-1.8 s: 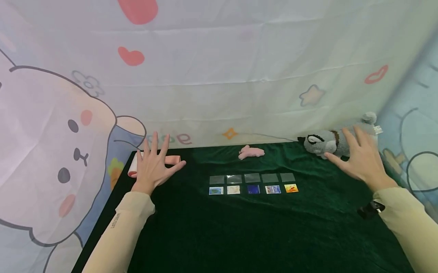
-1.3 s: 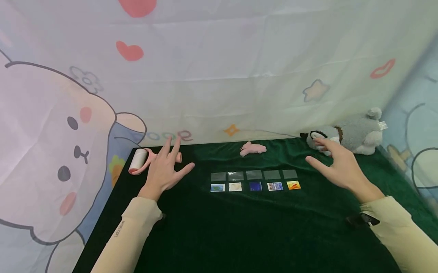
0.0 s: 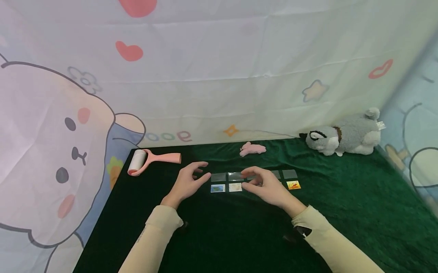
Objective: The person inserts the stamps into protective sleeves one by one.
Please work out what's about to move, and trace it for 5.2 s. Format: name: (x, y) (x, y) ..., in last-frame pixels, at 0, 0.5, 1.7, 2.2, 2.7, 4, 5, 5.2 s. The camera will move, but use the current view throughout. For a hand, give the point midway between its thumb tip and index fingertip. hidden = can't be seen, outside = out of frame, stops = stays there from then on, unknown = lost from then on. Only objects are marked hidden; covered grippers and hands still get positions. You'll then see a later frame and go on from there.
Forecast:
light blue stamp: (218, 188) (218, 188) (218, 188) (218, 188) (218, 189) (218, 186) (226, 182) (228, 182)
left hand: (208, 167) (210, 167) (212, 169) (213, 169) (214, 170) (214, 170) (216, 173) (216, 174)
right hand: (239, 176) (227, 180) (219, 181) (219, 183) (219, 183) (219, 180) (228, 176) (230, 176)

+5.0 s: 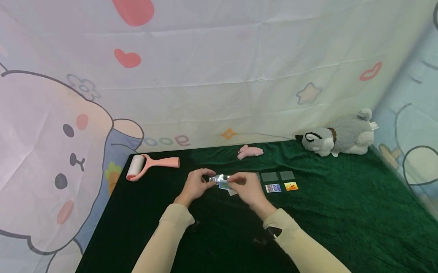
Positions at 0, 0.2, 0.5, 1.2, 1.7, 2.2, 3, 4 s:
light blue stamp: (224, 184) (226, 184) (231, 182) (236, 183) (237, 182) (234, 181) (233, 179) (233, 176)
right hand: (227, 179) (228, 178) (232, 177) (237, 177) (238, 176) (237, 175) (235, 174) (235, 172)

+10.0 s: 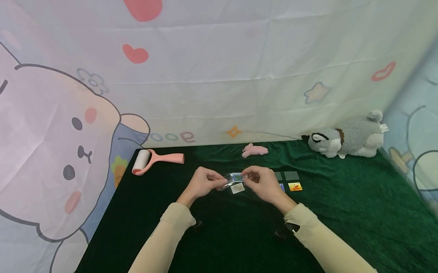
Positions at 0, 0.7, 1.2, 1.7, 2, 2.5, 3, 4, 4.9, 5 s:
left hand: (224, 179) (224, 178) (225, 177) (226, 175) (228, 174) (231, 175) (232, 179) (230, 180) (235, 180) (235, 180)

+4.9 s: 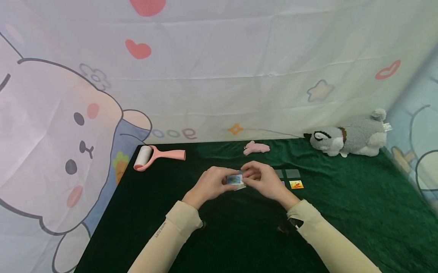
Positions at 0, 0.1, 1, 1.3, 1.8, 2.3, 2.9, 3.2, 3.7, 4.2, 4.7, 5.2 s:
light blue stamp: (234, 180) (234, 180) (233, 179) (232, 180) (225, 179) (224, 178) (223, 176) (223, 178) (223, 180) stops
clear plastic sleeve: (233, 180) (233, 180) (233, 179) (232, 180) (225, 179) (224, 178) (223, 176) (223, 178) (223, 180) stops
left hand: (236, 178) (236, 177) (234, 180) (229, 177) (222, 173) (220, 172) (218, 173) (218, 174) (218, 176) (218, 176) (218, 176) (218, 169)

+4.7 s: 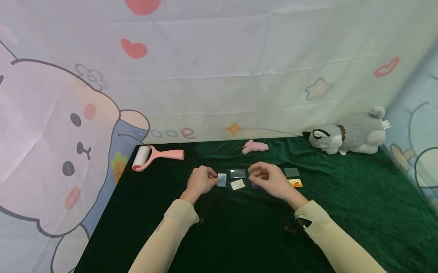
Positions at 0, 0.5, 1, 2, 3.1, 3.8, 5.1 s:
cream white stamp: (237, 184) (237, 184) (237, 184) (236, 185) (237, 185) (238, 185) (252, 177)
left hand: (217, 175) (217, 168) (222, 166) (228, 164) (229, 164) (229, 164) (237, 168)
right hand: (246, 172) (243, 174) (236, 175) (236, 176) (236, 179) (236, 180) (250, 170)

